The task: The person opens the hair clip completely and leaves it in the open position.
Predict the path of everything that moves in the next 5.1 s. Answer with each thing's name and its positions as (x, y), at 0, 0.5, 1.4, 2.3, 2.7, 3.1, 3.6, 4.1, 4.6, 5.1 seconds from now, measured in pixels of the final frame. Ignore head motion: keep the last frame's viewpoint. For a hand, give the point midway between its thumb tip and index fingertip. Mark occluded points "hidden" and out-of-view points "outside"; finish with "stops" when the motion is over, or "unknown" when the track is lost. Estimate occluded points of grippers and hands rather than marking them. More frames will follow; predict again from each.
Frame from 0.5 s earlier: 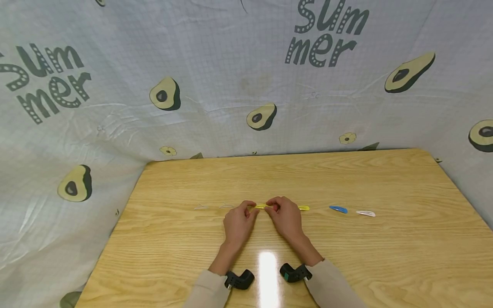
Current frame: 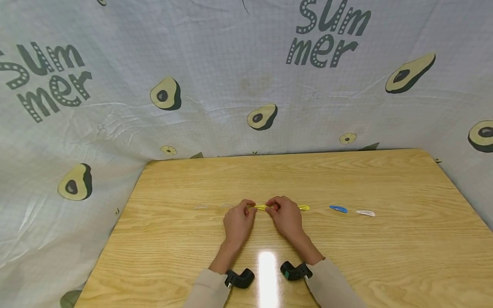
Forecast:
yellow hair clip: (262, 207) (262, 208) (262, 209) (266, 221) (271, 232) (271, 242) (272, 247) (272, 242) (273, 238) (275, 235)
left hand: (252, 207) (253, 207) (254, 209) (258, 221) (260, 232) (263, 242) (263, 247) (261, 243) (262, 240) (264, 238)
right hand: (263, 207) (264, 208) (264, 210) (268, 221) (270, 231) (272, 243) (273, 250) (273, 242) (275, 239) (277, 237)

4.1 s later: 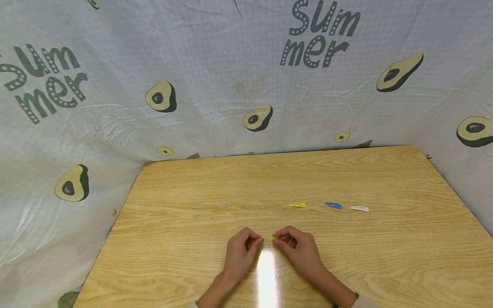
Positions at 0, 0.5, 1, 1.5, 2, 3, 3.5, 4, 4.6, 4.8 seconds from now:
yellow hair clip: (269, 239) (270, 235) (273, 232) (272, 233) (273, 231) (265, 215) (261, 208) (257, 201) (254, 198) (254, 199)
left hand: (259, 240) (260, 237) (262, 235) (262, 236) (262, 234) (256, 218) (253, 211) (248, 203) stops
right hand: (271, 239) (272, 236) (274, 234) (274, 234) (274, 233) (266, 214) (263, 209) (258, 202) (257, 198) (256, 198)

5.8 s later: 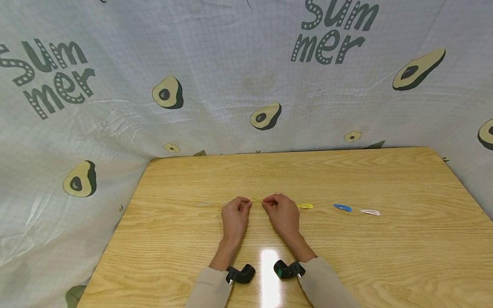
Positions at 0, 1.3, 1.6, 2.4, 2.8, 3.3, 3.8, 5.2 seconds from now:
left hand: (248, 202) (245, 199) (247, 198) (267, 207) (273, 206) (285, 203) (295, 203) (296, 207)
right hand: (260, 203) (259, 201) (263, 198) (281, 207) (294, 207) (306, 205) (310, 205) (306, 211)

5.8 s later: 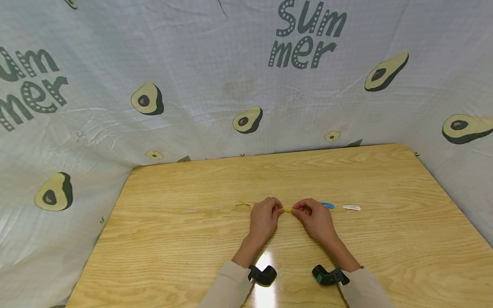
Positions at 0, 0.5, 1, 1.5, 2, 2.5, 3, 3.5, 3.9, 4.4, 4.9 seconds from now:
yellow hair clip: (287, 210) (286, 209) (277, 211) (266, 214) (257, 218) (250, 221) (250, 223) stops
left hand: (280, 208) (278, 208) (270, 211) (258, 214) (248, 219) (241, 222) (242, 224) (244, 226) stops
right hand: (290, 209) (289, 208) (279, 210) (268, 213) (259, 217) (251, 220) (251, 224) stops

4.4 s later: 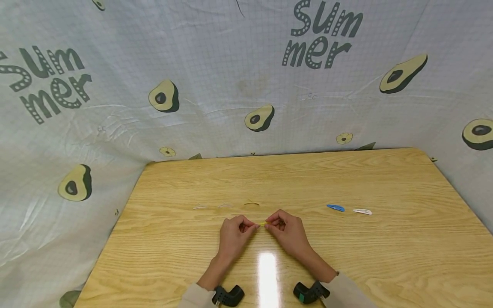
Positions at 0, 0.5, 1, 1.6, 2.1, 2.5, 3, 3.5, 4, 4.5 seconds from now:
yellow hair clip: (262, 223) (262, 224) (262, 223) (262, 223) (266, 218) (271, 213) (280, 208) (284, 204) stops
left hand: (254, 226) (254, 227) (253, 226) (254, 226) (257, 220) (262, 216) (270, 209) (275, 207) stops
right hand: (262, 224) (263, 225) (263, 224) (263, 223) (267, 218) (272, 213) (280, 208) (286, 204) stops

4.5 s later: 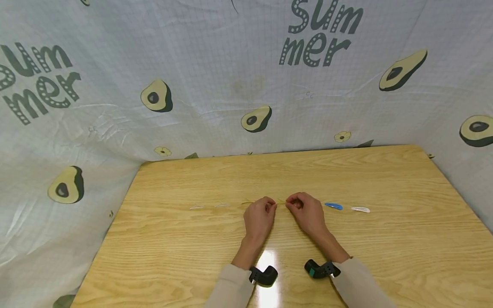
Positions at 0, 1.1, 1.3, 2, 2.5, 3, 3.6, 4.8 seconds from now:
left hand: (272, 204) (271, 205) (271, 206) (272, 205) (281, 205) (304, 210) (320, 206) (323, 208)
right hand: (284, 203) (283, 204) (283, 204) (284, 204) (293, 201) (318, 206) (335, 209) (334, 210)

